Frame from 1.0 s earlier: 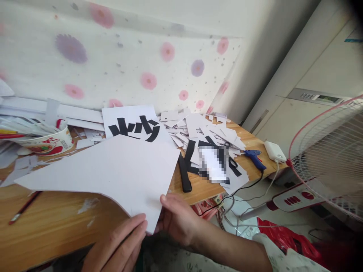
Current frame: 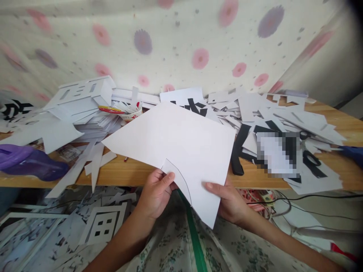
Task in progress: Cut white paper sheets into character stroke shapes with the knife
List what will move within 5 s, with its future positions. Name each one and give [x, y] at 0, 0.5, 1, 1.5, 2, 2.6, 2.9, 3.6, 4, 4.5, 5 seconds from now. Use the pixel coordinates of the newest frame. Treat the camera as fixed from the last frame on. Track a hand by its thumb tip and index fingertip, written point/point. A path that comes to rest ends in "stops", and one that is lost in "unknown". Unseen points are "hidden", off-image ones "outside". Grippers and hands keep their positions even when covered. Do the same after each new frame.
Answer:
large white paper sheet: [179, 148] [183, 137] [180, 139] [178, 140] [180, 139] [176, 141] [172, 141] [177, 149] stops
black utility knife: [237, 162] [237, 162] [237, 162] [237, 162] [237, 162] [237, 162] [237, 162] [237, 162] [233, 151] [228, 157] [203, 151]
left hand: [176, 172]/[176, 167] [180, 177]/[179, 170] [186, 185]/[187, 182] [169, 169]/[166, 165] [168, 172]/[166, 164] [175, 176]/[176, 173] [185, 189]/[191, 195] [178, 172]/[178, 163] [178, 177]/[178, 167] [176, 178]/[177, 171] [175, 178]/[177, 172]
right hand: [205, 185]/[198, 172] [207, 185]/[202, 171] [206, 184]/[201, 171] [207, 185]/[202, 171] [207, 189]/[203, 174] [204, 185]/[201, 174] [203, 184]/[201, 175] [230, 161]/[234, 169] [242, 157]/[237, 147] [243, 154]/[229, 147] [211, 150]/[208, 149]

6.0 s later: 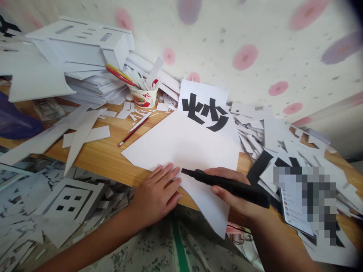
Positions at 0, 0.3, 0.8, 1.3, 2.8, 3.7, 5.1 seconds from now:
large white paper sheet: [186, 151] [186, 151] [186, 151] [186, 151] [186, 151] [186, 151] [189, 158]
black utility knife: [228, 187] [227, 187] [227, 190] [238, 208] [281, 262] hidden outside
left hand: [178, 191]/[182, 181] [178, 191]/[182, 181] [184, 207]/[182, 178] [177, 197]/[182, 179] stops
right hand: [210, 188]/[204, 175] [209, 189]/[203, 177] [206, 187]/[198, 177] [210, 196]/[203, 183] [230, 221]/[223, 203] [236, 255]/[232, 236] [248, 251]/[242, 239]

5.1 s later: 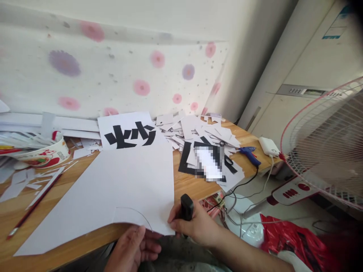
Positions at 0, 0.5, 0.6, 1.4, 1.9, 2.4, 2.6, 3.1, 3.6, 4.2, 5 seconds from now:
large white paper sheet: [116, 190] [129, 194] [132, 195] [128, 188] [135, 167] [102, 166] [56, 171] [56, 176] [79, 177] [70, 183] [91, 182]
black utility knife: [186, 208] [184, 200] [186, 201] [191, 207] [196, 197] [199, 160] [184, 175] [176, 208] [157, 248] [158, 230] [136, 198]
curved white paper stroke piece: hidden [128, 233] [131, 234] [121, 244] [97, 236] outside [35, 263] hidden hidden hidden hidden
right hand: [164, 229]/[170, 223] [166, 214]/[167, 205] [167, 214]/[169, 206] [168, 221]/[171, 217] [171, 207]/[175, 204] [188, 157]/[183, 164] [181, 165]/[179, 171] [179, 205]/[166, 193] [170, 265]/[158, 230] [165, 245]/[154, 212] [127, 207]/[128, 201]

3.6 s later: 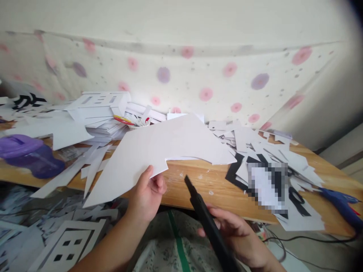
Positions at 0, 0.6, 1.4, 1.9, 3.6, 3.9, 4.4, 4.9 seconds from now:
large white paper sheet: [159, 147] [153, 147] [165, 152] [179, 157] [207, 161] [209, 158] [212, 161] [200, 156]
black utility knife: [209, 224] [208, 212] [196, 178] [191, 180] hidden [190, 191] [187, 187] [189, 187]
left hand: [157, 164]/[155, 173] [155, 165]/[153, 179] [165, 176]/[166, 202] [170, 179]/[169, 207] [173, 186]/[173, 219] [172, 184]/[171, 215] [174, 186]/[164, 220] [171, 184]/[172, 210]
right hand: [219, 243]/[210, 211] [215, 227]/[206, 197] [189, 181]/[190, 177] [186, 181]/[185, 184] unknown

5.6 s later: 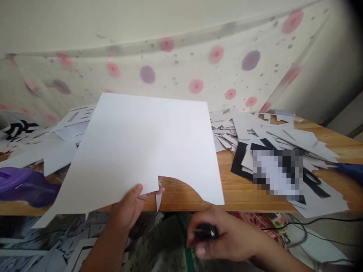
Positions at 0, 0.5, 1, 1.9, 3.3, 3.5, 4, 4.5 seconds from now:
large white paper sheet: [145, 147] [168, 150] [194, 168] [165, 166] [162, 155] stops
black utility knife: [204, 233] [243, 203] [268, 186] [231, 163] hidden [238, 192] [232, 195] [230, 196]
curved white paper stroke piece: [159, 199] [158, 199] [140, 187] [120, 175] stops
left hand: [146, 182]/[152, 179] [156, 177]/[157, 176] [157, 216]/[163, 200] [153, 222]/[169, 195] [209, 164]/[216, 163] [208, 165]/[215, 165] unknown
right hand: [195, 255]/[192, 247] [230, 189]/[224, 179] [249, 184]/[246, 182] [219, 152]/[220, 151] unknown

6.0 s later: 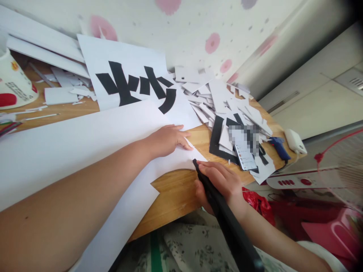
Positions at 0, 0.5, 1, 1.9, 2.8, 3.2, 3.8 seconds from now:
large white paper sheet: [91, 144] [91, 144] [91, 144] [98, 143] [123, 240] [84, 159] [154, 136]
black utility knife: [226, 218] [225, 223] [222, 233] [247, 148] [287, 205] [298, 221] [277, 203]
left hand: [171, 141]/[190, 149] [172, 141]/[190, 149] [175, 140]/[190, 148] [196, 147]/[190, 145] outside/[224, 247] [216, 240]/[199, 214] [139, 176]/[125, 184]
right hand: [201, 181]/[197, 172] [203, 188]/[199, 179] [202, 193]/[197, 183] [225, 163]/[223, 162] [282, 238]/[248, 210] [280, 264]/[243, 229] [234, 210]/[224, 198]

